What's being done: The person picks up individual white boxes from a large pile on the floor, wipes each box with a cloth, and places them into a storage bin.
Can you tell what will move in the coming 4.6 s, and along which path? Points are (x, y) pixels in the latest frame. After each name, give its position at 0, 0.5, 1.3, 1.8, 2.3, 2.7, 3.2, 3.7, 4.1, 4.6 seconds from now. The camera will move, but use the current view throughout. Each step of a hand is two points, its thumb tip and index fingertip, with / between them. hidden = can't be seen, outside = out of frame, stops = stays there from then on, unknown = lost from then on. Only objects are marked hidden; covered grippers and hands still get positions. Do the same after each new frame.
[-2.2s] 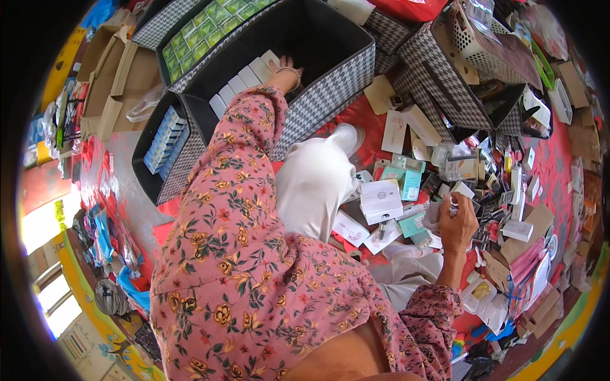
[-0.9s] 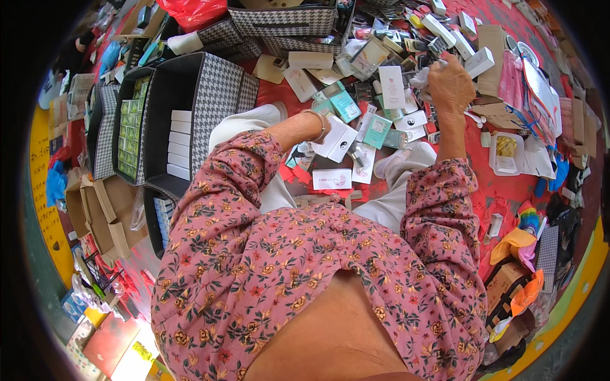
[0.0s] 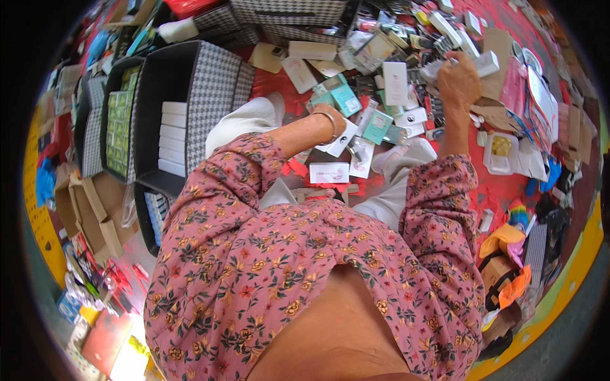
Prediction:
grey wiping cloth: (432, 71) (434, 69) hidden hidden hidden (401, 60) (459, 55) (421, 69) (383, 48) (354, 110)
white box with pink print: (313, 50) (313, 50) (303, 52) (318, 53) (362, 55) (354, 61) (377, 80) (360, 58) (360, 69) (345, 42)
left hand: (328, 133)/(331, 127) (328, 133)/(327, 131) (336, 146)/(333, 145) (329, 140)/(327, 137) (342, 39)/(368, 49) (357, 64)/(354, 52) (368, 94)/(376, 70) (352, 63)/(360, 45) (349, 51)/(370, 59) (325, 32)/(347, 35)
right hand: (449, 62)/(451, 55) (450, 60)/(454, 56) (309, 57)/(305, 38) (337, 59)/(323, 48) (386, 77)/(373, 61) (420, 39)/(429, 33) (478, 44)/(477, 47) (432, 53)/(435, 56) (385, 33)/(393, 30) (338, 79)/(360, 57)

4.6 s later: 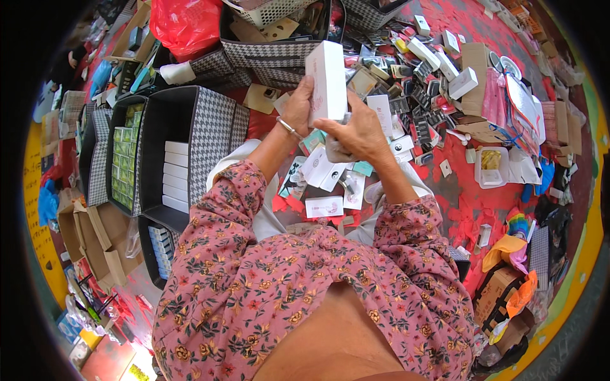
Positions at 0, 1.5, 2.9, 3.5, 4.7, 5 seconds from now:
grey wiping cloth: (337, 148) (365, 90) (378, 96) (337, 128) (337, 120) (319, 134)
white box with pink print: (327, 84) (341, 105) (324, 89) (311, 81) (312, 72) (276, 66)
left hand: (308, 76)/(328, 76) (332, 102)/(352, 100) (310, 81)/(332, 81) (295, 77)/(311, 74) (316, 83)/(318, 75) (283, 70)/(282, 62)
right hand: (320, 121)/(340, 98) (369, 69)/(376, 69) (395, 67)/(393, 73) (335, 119)/(342, 119) (336, 100)/(348, 77) (315, 105)/(324, 76)

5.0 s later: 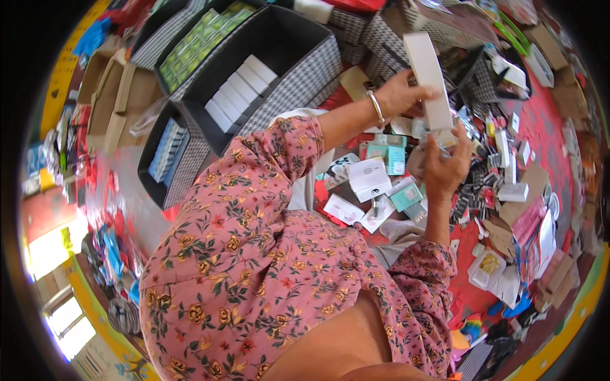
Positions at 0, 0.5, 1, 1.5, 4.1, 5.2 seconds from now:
grey wiping cloth: (419, 160) (424, 177) (422, 185) (424, 191) hidden (490, 194)
white box with pink print: (428, 81) (265, 47) (279, 59) (257, 52) (272, 58) (272, 58)
white box with pink print: (377, 111) (377, 111) (377, 111) (377, 111) (359, 116) (452, 142)
left hand: (436, 90)/(430, 80) (266, 44)/(269, 47) (272, 45)/(261, 47) (281, 65)/(282, 61) outside (456, 127)/(463, 145)
right hand: (434, 136)/(459, 122) (438, 156)/(444, 150) (433, 164)/(439, 157) (433, 169)/(438, 162) (366, 120)/(370, 123) (513, 187)/(506, 183)

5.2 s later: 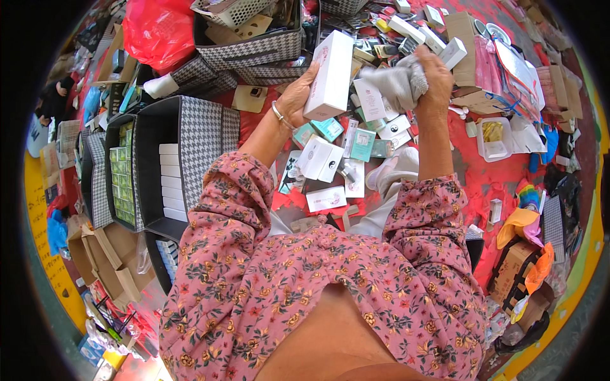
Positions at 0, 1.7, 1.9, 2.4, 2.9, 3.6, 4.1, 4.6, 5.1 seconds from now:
grey wiping cloth: (398, 82) (325, 105) (348, 74) (332, 114) (326, 69) (433, 41) (402, 83) (369, 107) (391, 73)
white box with pink print: (329, 75) (348, 63) (339, 99) (313, 72) (297, 70) (335, 81) (336, 90) (338, 77) (326, 79)
left hand: (314, 63)/(340, 68) (310, 65)/(350, 72) (324, 71)/(357, 80) (300, 60)/(324, 64) (284, 58)/(312, 59) (332, 91)/(336, 54) (335, 90)/(333, 55) (308, 56)/(316, 58) (308, 62)/(338, 65)
right hand: (412, 53)/(404, 57) (332, 71)/(344, 66) (351, 60)/(365, 61) (314, 95)/(326, 91) (312, 95)/(323, 90) (466, 22)/(456, 21) (403, 60)/(413, 61) (347, 72)/(339, 79) (396, 44)/(392, 52)

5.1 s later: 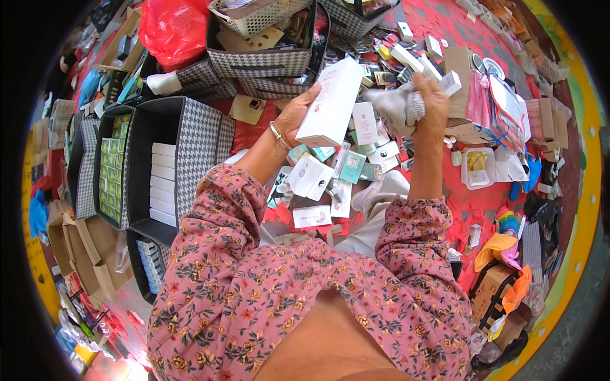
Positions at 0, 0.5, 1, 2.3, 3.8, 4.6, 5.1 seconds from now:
grey wiping cloth: (396, 106) (411, 92) (351, 143) (372, 99) (411, 100) (371, 84) (441, 99)
white box with pink print: (330, 102) (337, 118) (323, 107) (325, 109) (352, 91) (329, 88) (335, 93)
left hand: (318, 84)/(345, 90) (336, 99)/(341, 92) (311, 90)/(310, 80) (314, 93)/(329, 95) (341, 106)/(328, 66) (304, 89)/(319, 91) (305, 82)/(329, 86)
right hand: (404, 80)/(399, 86) (416, 75)/(419, 80) (350, 121)/(352, 124) (385, 80)/(388, 78) (428, 75)/(420, 83) (395, 65)/(396, 69) (458, 79)/(450, 79)

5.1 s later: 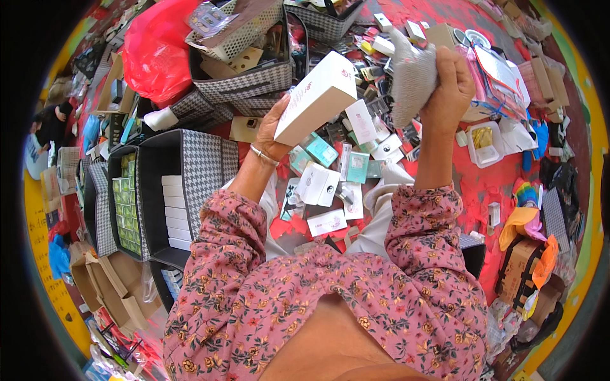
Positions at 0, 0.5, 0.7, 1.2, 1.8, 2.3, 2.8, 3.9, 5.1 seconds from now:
grey wiping cloth: (412, 78) (364, 114) (350, 122) (367, 97) (375, 75) (359, 91) (359, 108) (375, 109) hidden
white box with pink print: (315, 98) (312, 88) (325, 95) (305, 99) (309, 108) (141, 157) (178, 154) (164, 171) (191, 147)
left hand: (284, 94)/(308, 92) (292, 95)/(307, 94) (298, 98)/(322, 99) (287, 91)/(322, 90) (286, 101)/(319, 99) (127, 165)/(138, 148) (170, 151)/(174, 153) (186, 155)/(182, 153) (307, 122)/(310, 112)
right hand: (423, 53)/(416, 56) (357, 71)/(347, 71) (337, 80)/(330, 80) (370, 58)/(366, 75) (379, 56)/(384, 63) (360, 62)/(360, 67) (354, 78)/(359, 85) (375, 81)/(378, 84) (354, 135)/(376, 121)

